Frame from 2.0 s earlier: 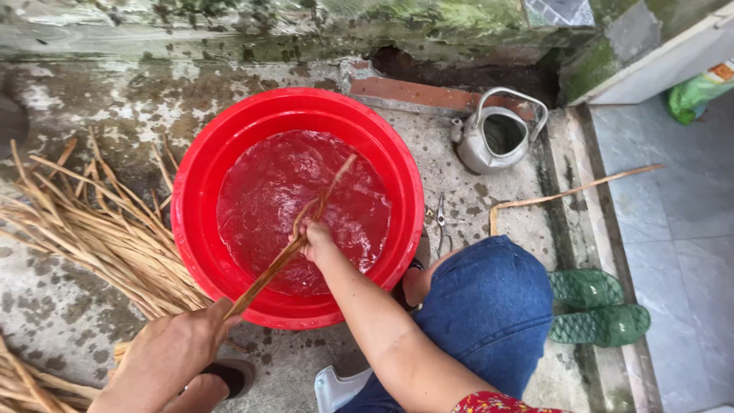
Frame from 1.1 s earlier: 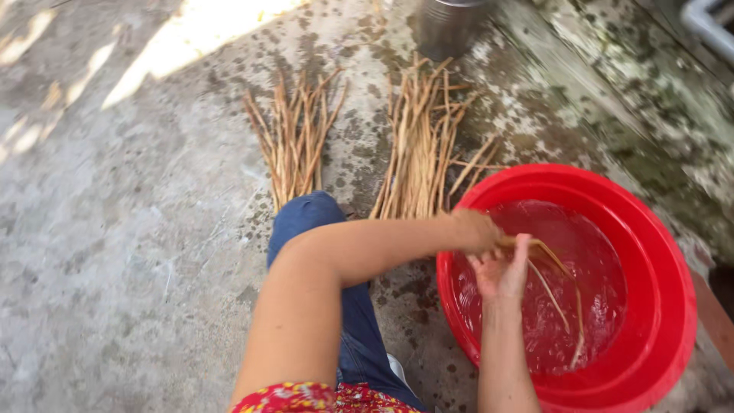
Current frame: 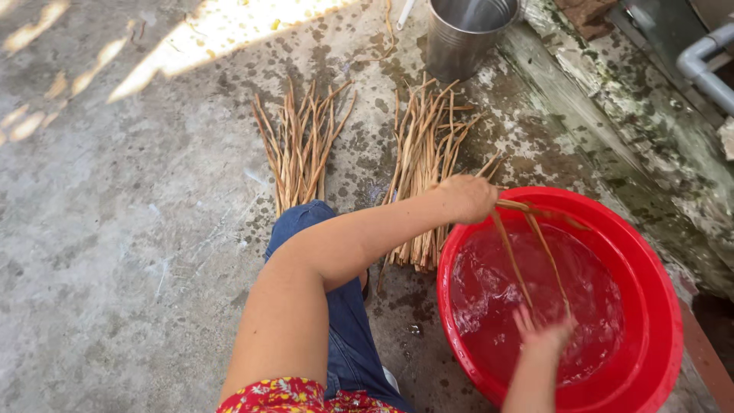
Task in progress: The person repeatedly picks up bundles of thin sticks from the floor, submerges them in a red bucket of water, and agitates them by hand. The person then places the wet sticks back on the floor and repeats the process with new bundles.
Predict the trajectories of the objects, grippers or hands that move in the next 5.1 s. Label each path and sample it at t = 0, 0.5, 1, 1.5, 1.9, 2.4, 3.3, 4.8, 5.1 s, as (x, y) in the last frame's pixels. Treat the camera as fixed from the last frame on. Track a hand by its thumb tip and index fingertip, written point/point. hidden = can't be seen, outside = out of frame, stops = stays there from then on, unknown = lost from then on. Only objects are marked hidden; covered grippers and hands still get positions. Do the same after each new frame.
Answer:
bundle of thin tan sticks: (522, 211) (501, 295) (554, 255) (512, 285) (518, 286) (573, 228) (578, 247) (530, 213) (360, 82)
left hand: (488, 205)/(484, 200) (468, 321)/(471, 316) (493, 241)/(504, 232) (444, 295)/(447, 285) (466, 280)/(450, 274) (529, 206)/(519, 210) (545, 211)/(531, 214) (496, 181)/(481, 181) (397, 79)/(396, 85)
right hand: (582, 316)/(560, 320) (501, 284)/(497, 278) (528, 366)/(514, 356) (483, 310)/(474, 300) (491, 330)/(486, 323) (521, 303)/(516, 294) (591, 312)/(589, 308) (584, 311)/(571, 303) (506, 280)/(500, 274)

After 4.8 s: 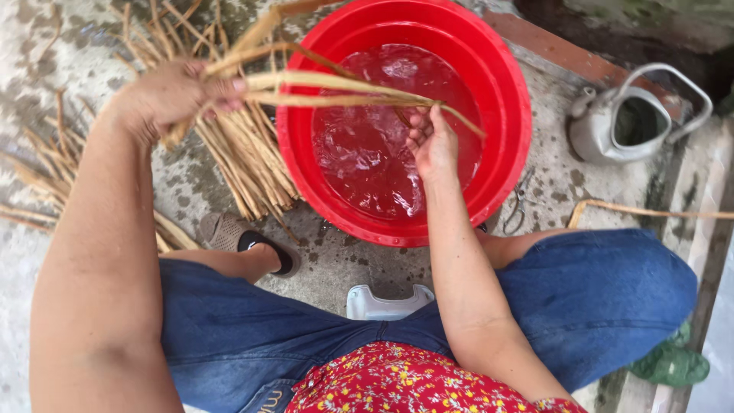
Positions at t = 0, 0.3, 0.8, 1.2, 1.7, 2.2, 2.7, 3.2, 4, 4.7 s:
bundle of thin tan sticks: (304, 80) outside (126, 223) hidden hidden hidden hidden hidden hidden hidden
bundle of thin tan sticks: hidden hidden hidden hidden hidden hidden (171, 109) (259, 36) (419, 119) (287, 25)
left hand: (239, 88)/(234, 98) (19, 83)/(33, 88) (163, 246)/(169, 250) (197, 255)/(185, 268) (163, 144)/(140, 144) (276, 186)/(254, 193) (217, 165)/(216, 159) (317, 81)/(301, 68) (415, 184)/(403, 183) (300, 61)/(295, 76)
right hand: (434, 108)/(420, 112) (367, 142)/(359, 141) (345, 187)/(345, 180) (339, 184)/(342, 180) (335, 193)/(341, 189) (331, 196)/(334, 190) (325, 192)/(331, 187) (361, 183)/(358, 182) (429, 183)/(434, 179) (354, 147)/(363, 132)

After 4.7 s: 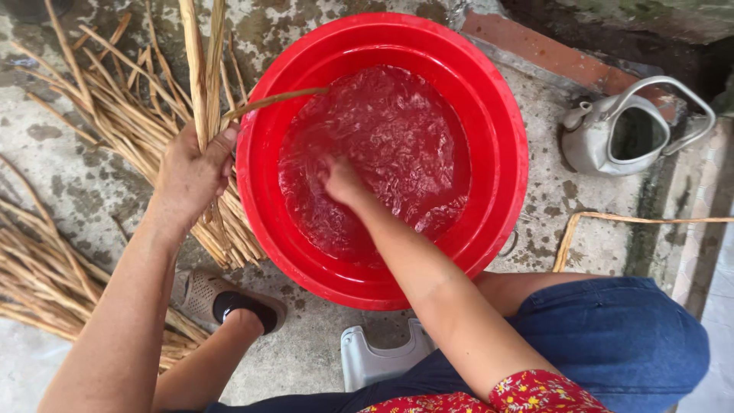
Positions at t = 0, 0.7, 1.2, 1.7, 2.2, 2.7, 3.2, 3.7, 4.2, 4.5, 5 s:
bundle of thin tan sticks: (206, 86) (267, 102) (313, 138) (376, 163) (337, 212) (358, 174) (340, 187) (341, 162) (383, 219) (310, 133) (329, 113)
left hand: (233, 131)/(230, 145) (284, 163)/(284, 168) (330, 205)/(328, 203) (378, 256)/(364, 250) (264, 283)/(256, 258) (324, 255)/(323, 240) (251, 251)/(258, 222) (326, 239)/(314, 229) (345, 281)/(323, 274) (300, 217)/(307, 210) (329, 184)/(329, 184)
right hand: (322, 175)/(331, 155) (535, 57)/(537, 52) (365, 190)/(370, 184) (376, 182)/(370, 182) (434, 169)/(414, 172) (335, 171)/(337, 165) (462, 169)/(452, 170) (322, 179)/(328, 170) (440, 151)/(433, 152) (447, 171)/(436, 170) (411, 180)/(415, 177)

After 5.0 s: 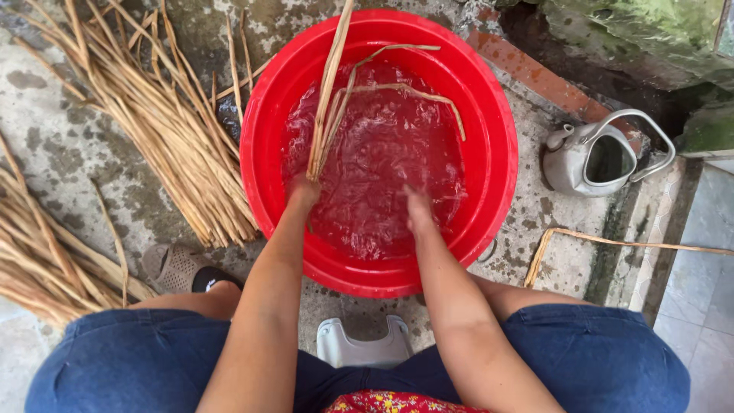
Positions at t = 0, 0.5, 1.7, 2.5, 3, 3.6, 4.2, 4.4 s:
bundle of thin tan sticks: (328, 109) (345, 133) (313, 144) (341, 177) (293, 162) (295, 131) (426, 153) (411, 150)
left hand: (319, 179)/(319, 179) (356, 194)/(356, 194) (313, 133)/(330, 145) (372, 192)/(381, 187) (312, 152)/(321, 147) (313, 127)/(319, 120) (345, 191)/(327, 176) (359, 199)/(352, 194)
right hand: (403, 184)/(406, 181) (348, 177)/(351, 178) (325, 175)/(321, 167) (401, 146)/(407, 144) (373, 149)/(359, 151) (372, 182)/(381, 159) (395, 194)/(390, 195) (364, 183)/(357, 186)

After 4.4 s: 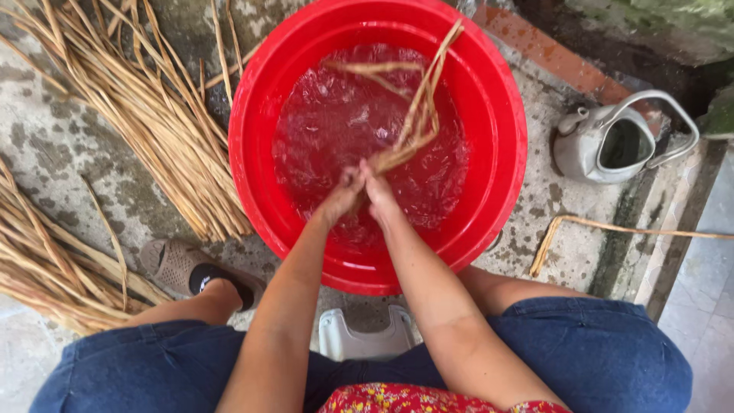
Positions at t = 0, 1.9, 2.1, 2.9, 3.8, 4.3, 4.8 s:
bundle of thin tan sticks: (413, 128) outside (56, 270) hidden hidden hidden hidden
bundle of thin tan sticks: hidden hidden hidden hidden hidden (95, 81) (320, 82)
left hand: (360, 180)/(353, 176) outside (102, 290)/(102, 295) outside (201, 193)/(190, 201) (162, 116)/(160, 110) (313, 177)/(315, 168)
right hand: (365, 163)/(357, 167) (354, 182)/(347, 180) (348, 191)/(342, 188) (281, 252)/(288, 212) (288, 251)/(291, 213) (276, 252)/(289, 210) (407, 176)/(407, 174)

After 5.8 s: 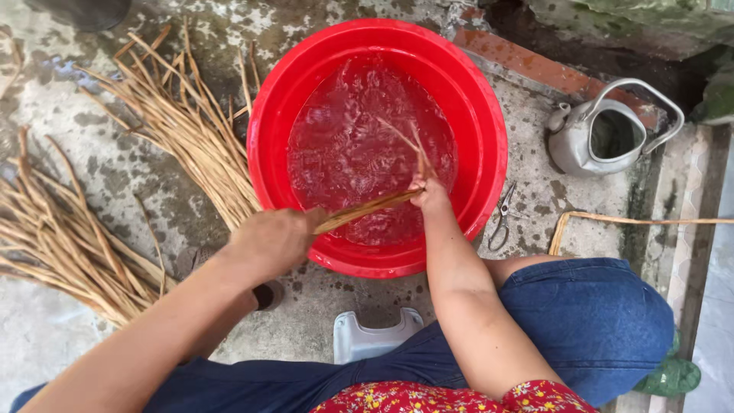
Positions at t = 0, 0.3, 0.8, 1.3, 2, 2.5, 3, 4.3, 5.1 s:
bundle of thin tan sticks: (378, 204) (322, 147) (388, 201) (296, 140) (387, 198) (282, 73) (381, 170) (363, 183) (363, 127)
left hand: (305, 235)/(313, 222) (268, 201)/(272, 195) (338, 252)/(343, 239) (211, 176)/(211, 160) (338, 256)/(325, 242) (228, 146)/(236, 148) (352, 243)/(346, 235) (315, 216)/(320, 205) (330, 175)/(338, 200)
right hand: (425, 168)/(421, 171) (430, 130)/(415, 140) (409, 156)/(405, 147) (455, 147)/(447, 159) (404, 152)/(396, 153) (425, 133)/(414, 134) (389, 134)/(382, 130) (426, 143)/(410, 147) (352, 131)/(342, 122)

